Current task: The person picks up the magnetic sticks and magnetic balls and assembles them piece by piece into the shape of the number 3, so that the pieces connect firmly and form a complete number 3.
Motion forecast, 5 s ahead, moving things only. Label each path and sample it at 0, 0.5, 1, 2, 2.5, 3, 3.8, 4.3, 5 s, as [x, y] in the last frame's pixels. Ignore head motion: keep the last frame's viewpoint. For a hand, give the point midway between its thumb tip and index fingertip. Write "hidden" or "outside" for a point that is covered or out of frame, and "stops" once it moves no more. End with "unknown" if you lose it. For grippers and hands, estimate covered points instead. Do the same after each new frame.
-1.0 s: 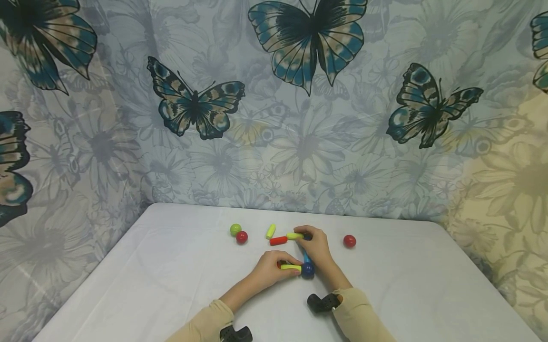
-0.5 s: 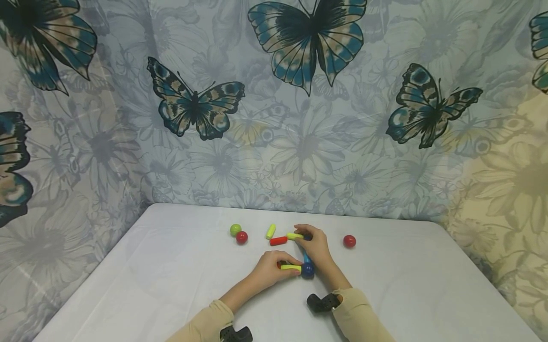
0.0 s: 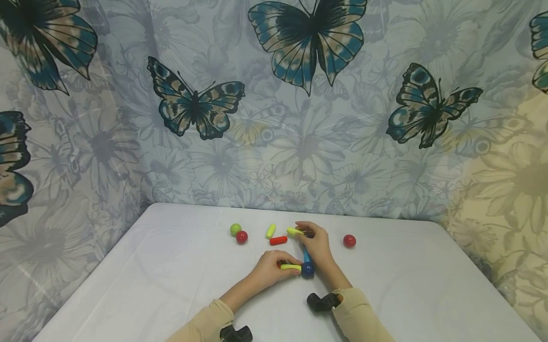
yellow-green magnetic stick: [295, 232] [309, 228] [316, 233] [311, 227] stops
right hand: [304, 230] [318, 227] [325, 232] [321, 228] stops

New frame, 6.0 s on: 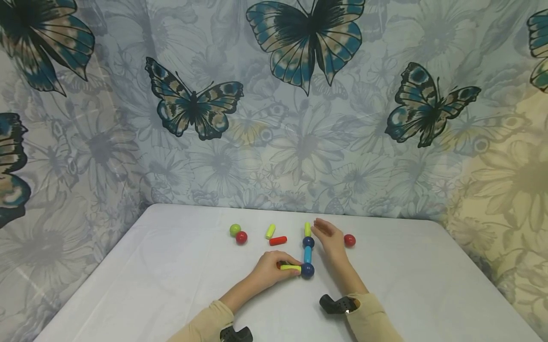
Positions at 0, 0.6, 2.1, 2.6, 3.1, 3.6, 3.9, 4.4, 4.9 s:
red magnetic ball: [349, 240] hidden [333, 233] [324, 228] [320, 224] [315, 221] [312, 220] [309, 218] [304, 218]
right hand: [323, 224] [343, 219] [340, 230] [333, 226] [329, 223] [325, 219] [323, 218] [319, 217] [314, 216]

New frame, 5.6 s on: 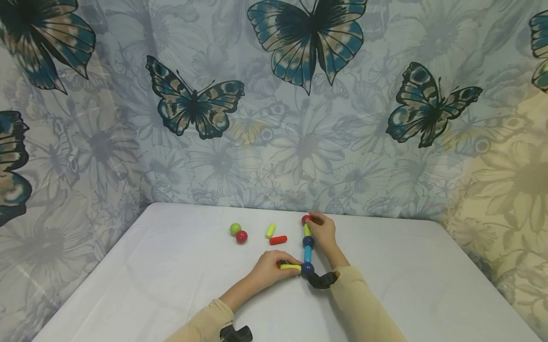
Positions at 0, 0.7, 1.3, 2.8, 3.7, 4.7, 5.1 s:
yellow-green magnetic stick: [271, 231] [271, 231] [271, 231] [271, 230] [272, 230] [284, 223] [287, 220]
left hand: [309, 269] [309, 269] [309, 269] [279, 230] [279, 232] [290, 224] [294, 220]
right hand: [317, 218] [316, 229] [315, 233] stops

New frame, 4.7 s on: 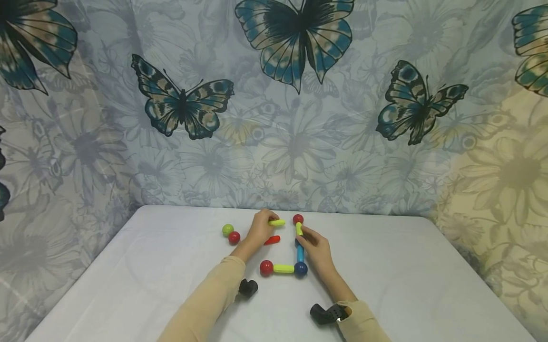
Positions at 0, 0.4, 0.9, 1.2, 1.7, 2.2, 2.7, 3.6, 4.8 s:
left hand: [283, 223] [286, 220] [289, 219] [290, 219] [290, 219] [287, 219] [284, 217] [250, 214] [235, 225]

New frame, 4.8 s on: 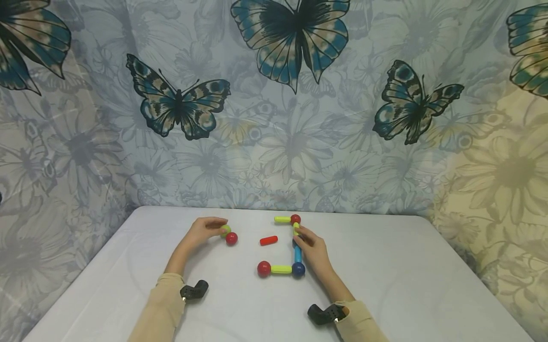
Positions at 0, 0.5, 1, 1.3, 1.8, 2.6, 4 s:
green magnetic ball: [225, 230] [226, 228] [234, 222] [241, 220] [252, 220] [263, 219] [269, 219]
left hand: [233, 226] [233, 225] [242, 220] [248, 218] [261, 218] [272, 217] [277, 217]

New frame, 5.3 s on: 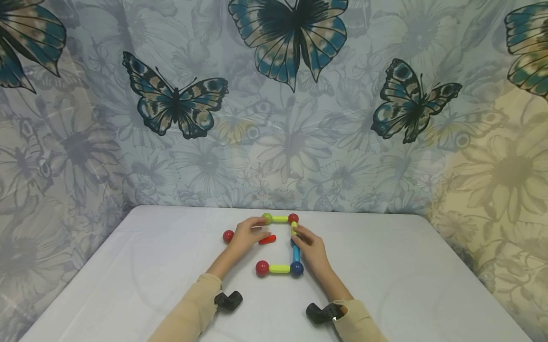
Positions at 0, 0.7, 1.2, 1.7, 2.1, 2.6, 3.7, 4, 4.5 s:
red magnetic stick: [267, 239] [267, 238] [270, 238] [277, 238] [279, 239] stops
left hand: [276, 228] [278, 239] [281, 238] [288, 239] [290, 240] [292, 239] [280, 233] [268, 229] [250, 227]

